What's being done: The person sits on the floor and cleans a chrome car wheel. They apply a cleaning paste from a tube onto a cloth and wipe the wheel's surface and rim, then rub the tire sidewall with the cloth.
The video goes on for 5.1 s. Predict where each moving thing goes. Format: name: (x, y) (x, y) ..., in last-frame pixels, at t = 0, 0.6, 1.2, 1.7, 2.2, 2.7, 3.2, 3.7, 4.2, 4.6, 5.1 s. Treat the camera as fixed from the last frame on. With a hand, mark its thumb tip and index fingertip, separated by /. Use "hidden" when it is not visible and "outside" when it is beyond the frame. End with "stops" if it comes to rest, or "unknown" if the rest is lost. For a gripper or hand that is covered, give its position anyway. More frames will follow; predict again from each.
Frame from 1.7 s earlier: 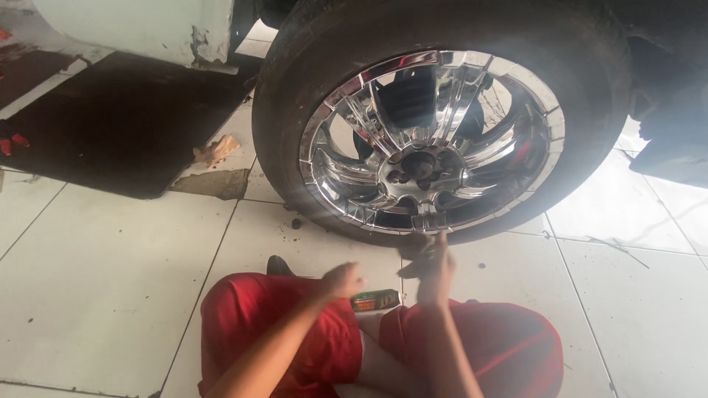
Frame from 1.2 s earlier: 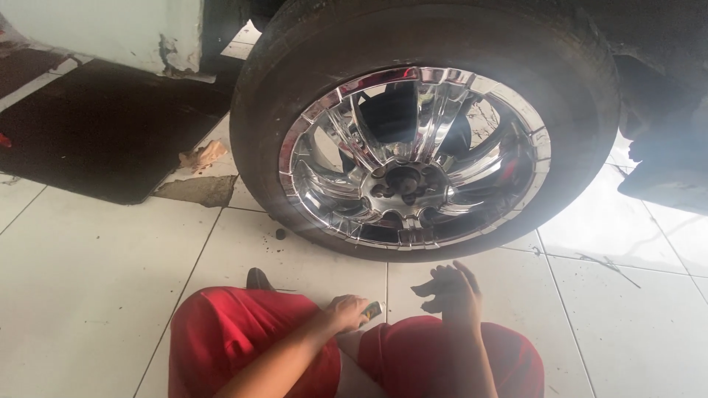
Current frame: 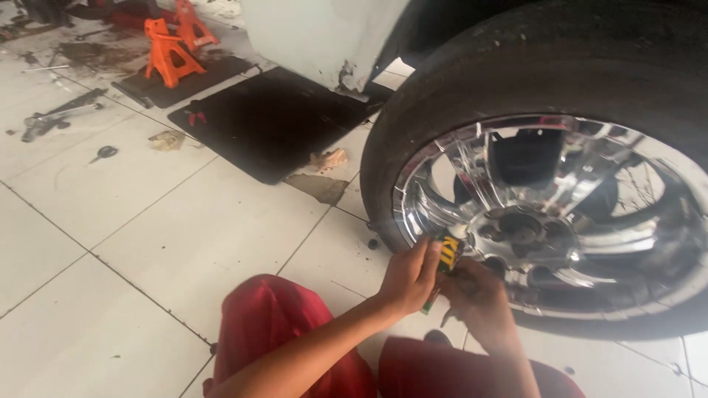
green and black polish tube: (446, 261) (405, 208) (411, 213) (411, 223) (409, 227) (410, 230) (412, 234) (406, 233) (404, 227) (411, 253) (387, 252)
dirty beige cloth: (461, 294) (424, 257) (423, 253) (427, 247) (432, 245) (430, 249) (432, 248) (432, 248) (429, 249) (430, 243) (402, 218)
left hand: (434, 245)/(436, 253) (399, 224)/(404, 233) (401, 224)/(399, 239) (402, 230)/(396, 243) (401, 233)/(400, 246) (403, 234)/(399, 245) (407, 236)/(402, 246) (400, 228)/(401, 240) (398, 219)/(410, 228) (420, 246)/(425, 249) (411, 312)/(416, 302)
right hand: (441, 283)/(440, 268) (405, 250)/(407, 245) (406, 242)/(408, 246) (408, 239)/(413, 237) (410, 237)/(421, 222) (412, 242)/(429, 218) (413, 243)/(424, 215) (413, 248)/(422, 214) (410, 252)/(437, 209) (416, 244)/(451, 208) (397, 218)/(420, 186)

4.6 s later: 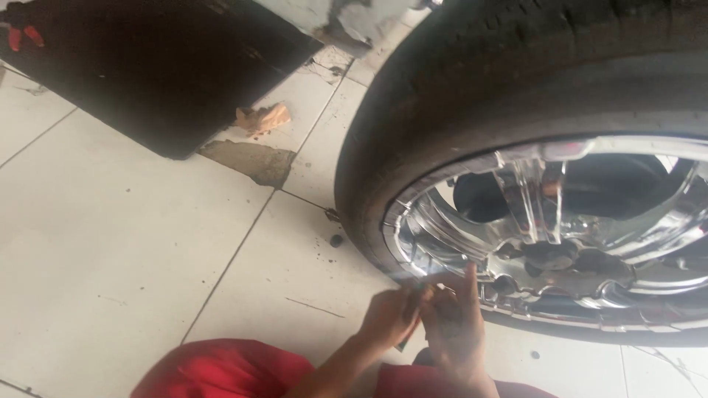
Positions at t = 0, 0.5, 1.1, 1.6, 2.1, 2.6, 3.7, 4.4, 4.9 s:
green and black polish tube: (410, 310) (385, 324) (356, 340) stops
dirty beige cloth: (446, 315) (411, 290) (427, 219) (468, 215) (464, 215) hidden hidden hidden hidden
left hand: (416, 293)/(417, 290) (396, 349)/(398, 332) (352, 182)/(314, 136) (363, 200)/(316, 143) (361, 199)/(314, 140) (361, 199)/(313, 140) (362, 198)/(315, 140) stops
right hand: (425, 312)/(470, 266) (402, 283)/(435, 245) (415, 206)/(507, 185) (463, 198)/(561, 164) (457, 203)/(539, 151) (449, 227)/(463, 178) (480, 231)/(496, 171) (428, 236)/(418, 183) (417, 242)/(389, 196)

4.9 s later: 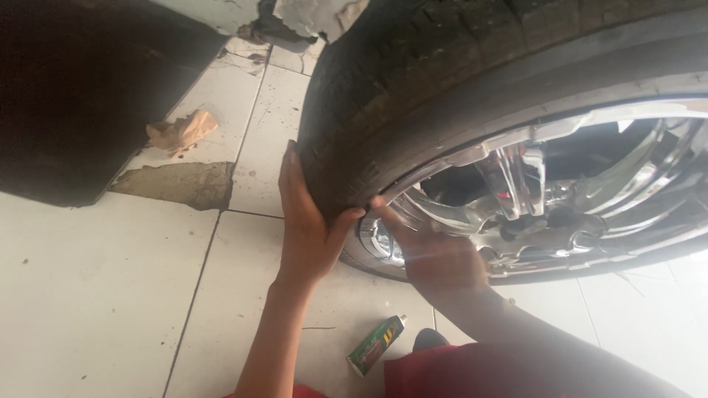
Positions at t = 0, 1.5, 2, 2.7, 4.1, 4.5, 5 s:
right hand: (422, 239)/(387, 201) (465, 219)/(491, 151) (502, 202)/(565, 125) (426, 234)/(391, 188) (414, 262)/(379, 228) (429, 225)/(441, 165) (411, 246)/(371, 203)

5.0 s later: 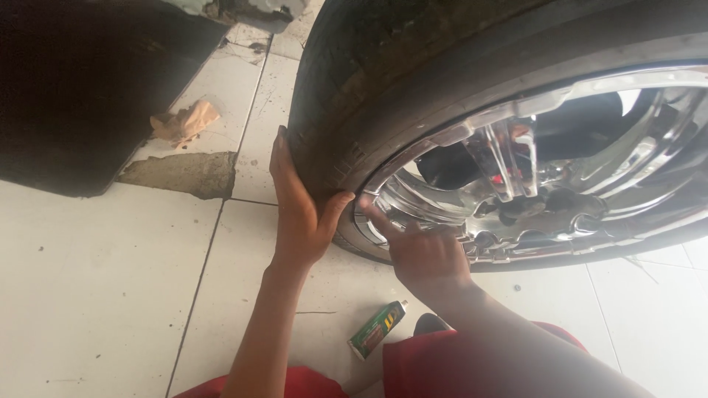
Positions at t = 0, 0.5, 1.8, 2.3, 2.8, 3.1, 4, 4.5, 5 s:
dirty beige cloth: hidden (489, 228) (435, 158) (399, 201) (373, 202) (369, 189) (354, 205) (377, 201) (394, 173)
left hand: (348, 192)/(280, 139) (342, 192)/(279, 143) (335, 190)/(279, 135) (332, 189)/(276, 134) (326, 186)/(271, 131) (332, 186)/(275, 131) (328, 189)/(279, 139) stops
right hand: (404, 231)/(363, 188) (465, 241)/(512, 198) (463, 162)/(462, 155) (409, 202)/(408, 192) (401, 185)/(394, 178) (376, 193)/(372, 184) (381, 191)/(382, 188) (409, 189)/(406, 192) (415, 174)/(416, 174)

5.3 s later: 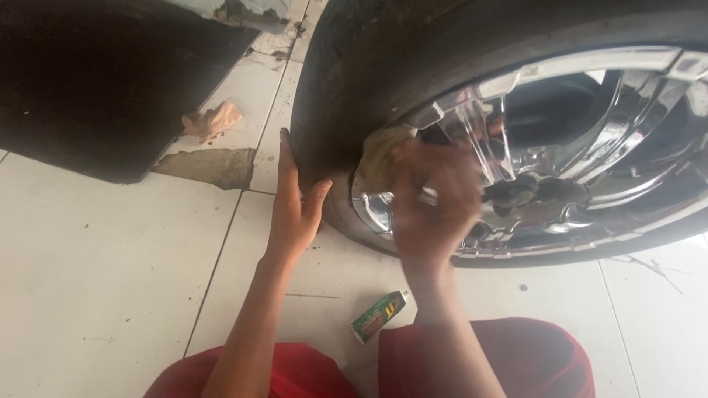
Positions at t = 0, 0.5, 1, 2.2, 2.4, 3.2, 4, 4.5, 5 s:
dirty beige cloth: (382, 158) (438, 127) (504, 104) (341, 196) (373, 145) (341, 190) (387, 170) (394, 158) (391, 156)
right hand: (404, 155)/(405, 153) (471, 125)/(465, 131) (529, 102)/(526, 114) (360, 197)/(359, 189) (396, 162)/(398, 153) (370, 184)/(367, 175) (392, 169)/(409, 156) (402, 150)/(405, 142) (397, 145)/(401, 139)

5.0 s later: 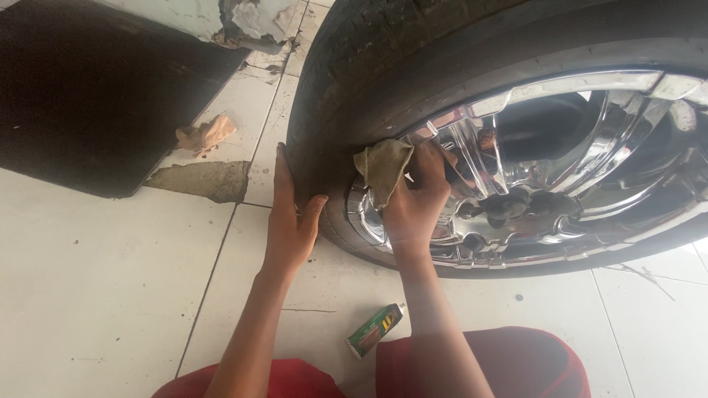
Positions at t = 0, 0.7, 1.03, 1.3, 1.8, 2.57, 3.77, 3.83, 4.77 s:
dirty beige cloth: (383, 168) (378, 167) (371, 173) (377, 161) (380, 157) (360, 224) hidden hidden (409, 210)
left hand: (321, 194)/(280, 151) (323, 195)/(282, 150) (322, 194)/(281, 149) (322, 194)/(280, 150) (325, 193)/(281, 150) (325, 196)/(285, 155) (365, 203)/(360, 193) (366, 206)/(366, 195) (360, 195)/(357, 158)
right hand: (389, 157)/(392, 151) (388, 163)/(402, 140) (377, 169)/(412, 141) (381, 152)/(450, 138) (393, 155)/(479, 120) (383, 206)/(394, 190) unknown

